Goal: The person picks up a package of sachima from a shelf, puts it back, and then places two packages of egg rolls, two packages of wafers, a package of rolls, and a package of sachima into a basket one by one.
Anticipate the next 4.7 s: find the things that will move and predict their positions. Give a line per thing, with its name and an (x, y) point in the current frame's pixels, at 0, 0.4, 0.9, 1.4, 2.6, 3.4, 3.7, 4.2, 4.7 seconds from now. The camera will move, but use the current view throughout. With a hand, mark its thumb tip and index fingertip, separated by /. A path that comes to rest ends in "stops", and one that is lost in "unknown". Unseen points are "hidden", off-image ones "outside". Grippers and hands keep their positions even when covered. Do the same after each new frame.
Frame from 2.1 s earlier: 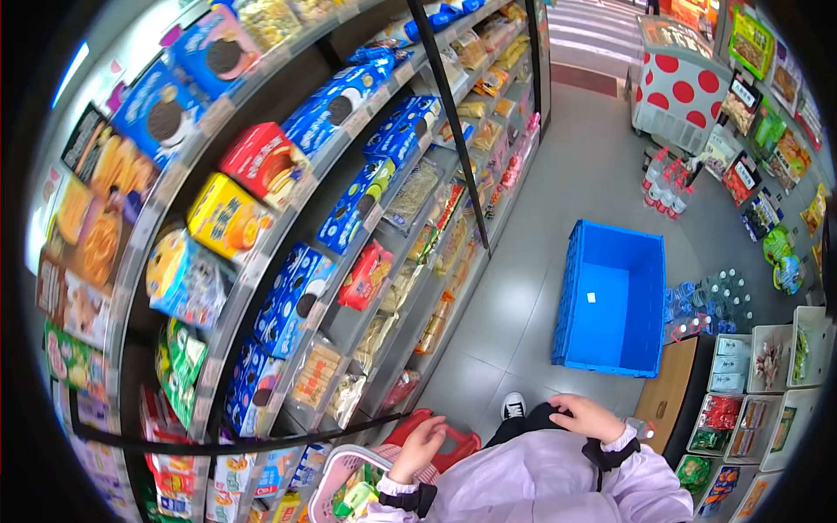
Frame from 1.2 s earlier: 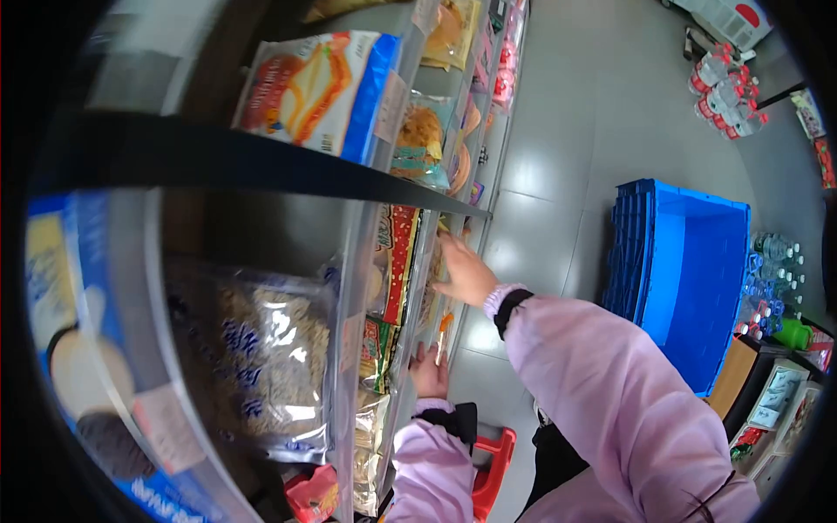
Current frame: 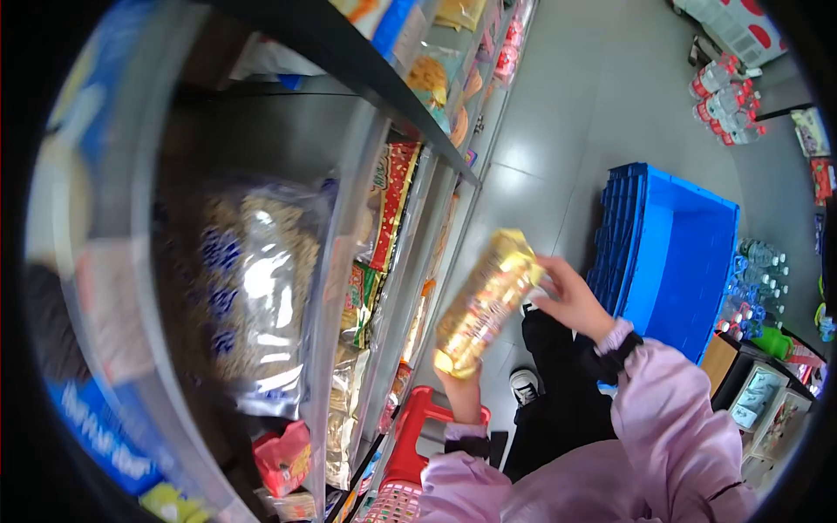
yellow sachima package: (487, 302) (510, 457) outside outside outside outside outside (369, 505) (359, 493)
left hand: (482, 360)/(441, 342) (479, 510)/(442, 495) outside outside outside outside outside (370, 520)/(357, 516) (357, 508)/(347, 504)
right hand: (536, 299)/(533, 263) (574, 501)/(584, 484) outside outside outside outside outside (373, 522)/(368, 518) (362, 509)/(360, 506)

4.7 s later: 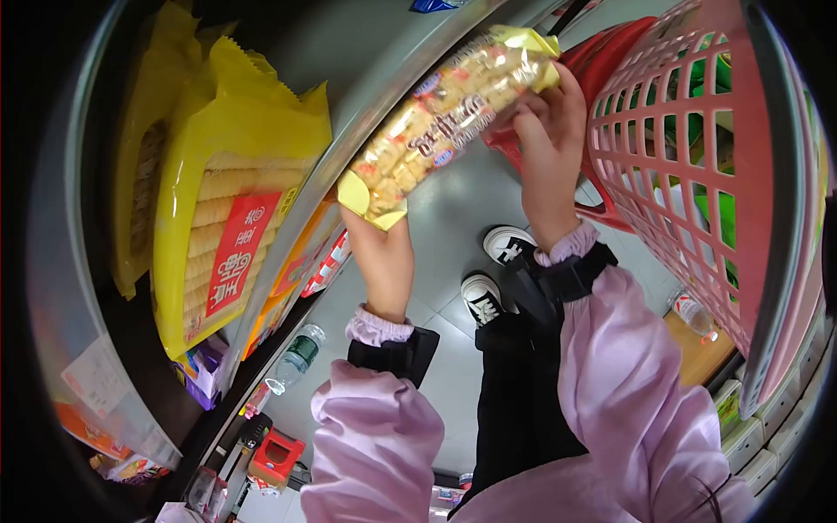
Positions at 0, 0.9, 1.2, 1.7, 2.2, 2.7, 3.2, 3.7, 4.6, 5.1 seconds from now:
left hand: (399, 200)/(361, 176) (367, 125)/(351, 118) (367, 139)/(352, 125) (489, 373)/(477, 336) outside unknown
right hand: (518, 118)/(548, 66) (421, 16)/(424, 2) (413, 41)/(409, 39) (532, 409)/(520, 374) unknown

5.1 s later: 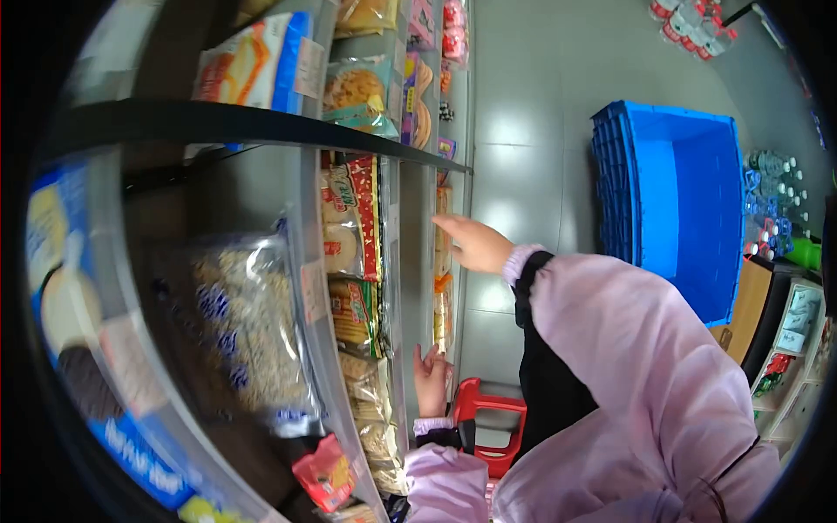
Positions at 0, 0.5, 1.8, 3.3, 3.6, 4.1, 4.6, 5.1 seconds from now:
yellow sachima package: hidden (396, 245) (463, 279) outside outside outside outside outside
left hand: (436, 356)/(418, 348) (404, 275)/(393, 282) (483, 329)/(478, 322) outside outside outside outside outside
right hand: (454, 243)/(435, 216) (387, 213)/(373, 175) (472, 251)/(469, 232) outside outside outside outside outside

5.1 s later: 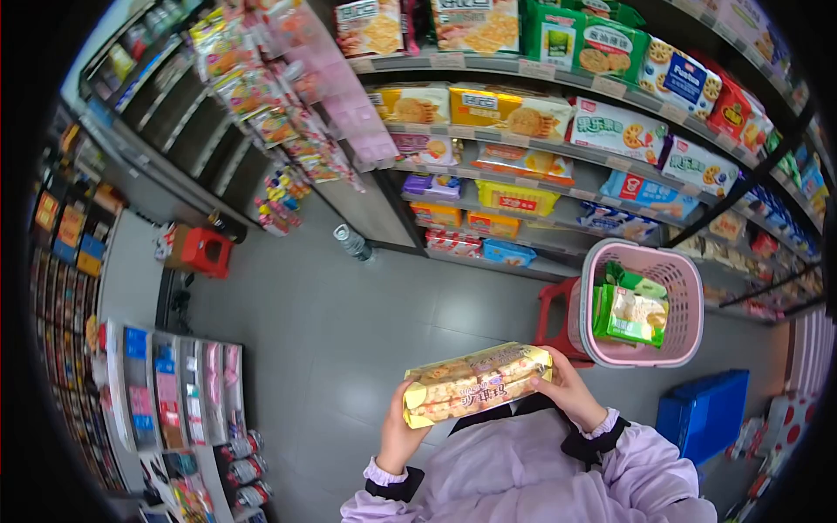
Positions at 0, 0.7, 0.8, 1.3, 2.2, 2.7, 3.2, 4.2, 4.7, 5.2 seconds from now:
yellow sachima package: (477, 384) (509, 265) (514, 257) (535, 248) (563, 236) (564, 236) hidden hidden hidden hidden
left hand: (439, 416)/(412, 382) (472, 275)/(469, 244) (481, 265)/(478, 235) (502, 257)/(504, 234) (542, 235)/(539, 231) (544, 233)/(540, 227) (506, 289)/(512, 281) (544, 336)/(550, 316) (629, 422)/(632, 407) (641, 340)/(638, 327)
right hand: (533, 381)/(536, 351) (542, 277)/(555, 265) (543, 268)/(554, 261) (557, 252)/(573, 250) (585, 240)/(597, 241) (580, 242)/(596, 240) (516, 288)/(517, 282) (615, 424)/(624, 407) (657, 488)/(662, 476) (697, 439)/(697, 429)

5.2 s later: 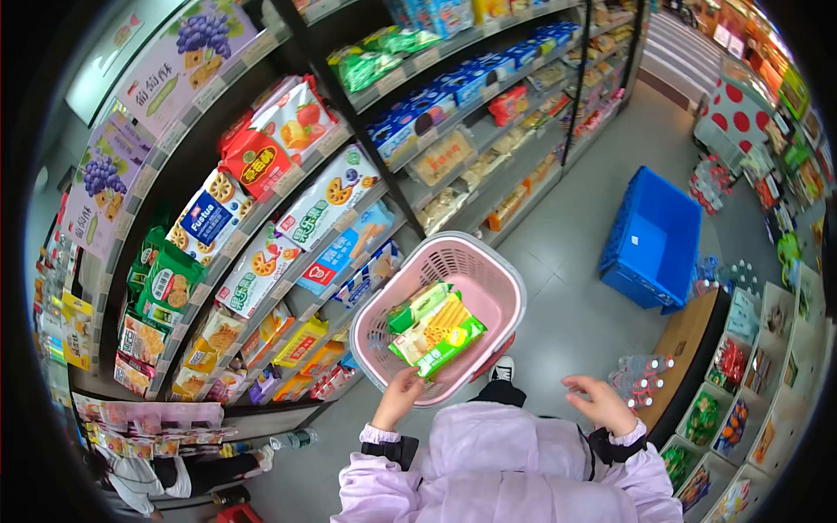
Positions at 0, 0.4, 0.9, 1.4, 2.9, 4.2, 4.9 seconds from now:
green and white egg roll packages: (439, 336) (439, 336) (437, 338) (438, 343) (440, 347) (573, 203) (509, 217)
left hand: (422, 381)/(418, 368) (402, 362)/(394, 359) (411, 339)/(410, 345) (409, 339)/(410, 345) (412, 356)/(417, 355) (556, 200)/(550, 206) (498, 229)/(482, 233)
right hand: (570, 399)/(567, 383) (512, 330)/(504, 316) (457, 321)/(454, 320) (456, 329)/(462, 323) (453, 335)/(458, 334) (590, 183)/(584, 185) (521, 199)/(517, 195)

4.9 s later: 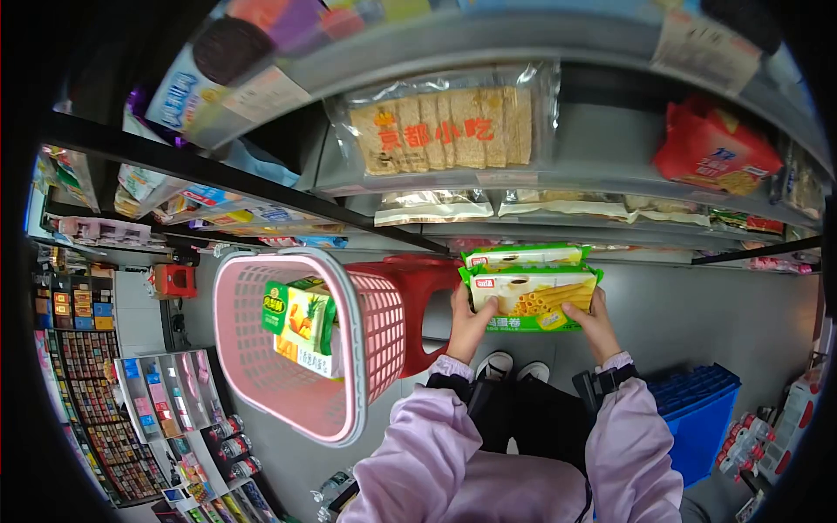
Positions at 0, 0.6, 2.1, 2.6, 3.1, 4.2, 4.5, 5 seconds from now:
green and white egg roll packages: (531, 297) (506, 236) (497, 229) hidden hidden hidden hidden hidden
green pineapple cake packages: (299, 315) (299, 315) (299, 315) (299, 315) (299, 315) (281, 334) (271, 338) (259, 329)
left hand: (491, 300)/(471, 278) (470, 216)/(462, 208) (459, 225)/(434, 213) (505, 385)/(496, 357) (324, 485)/(332, 464) (266, 343)/(270, 338) (255, 345)/(260, 339) (240, 331)/(246, 326)
right hand: (567, 304)/(578, 282) (538, 223)/(542, 214) (520, 235)/(525, 217) (532, 428)/(545, 394) outside/(439, 519) (292, 363)/(302, 345) (279, 367)/(296, 351) (273, 351)/(286, 339)

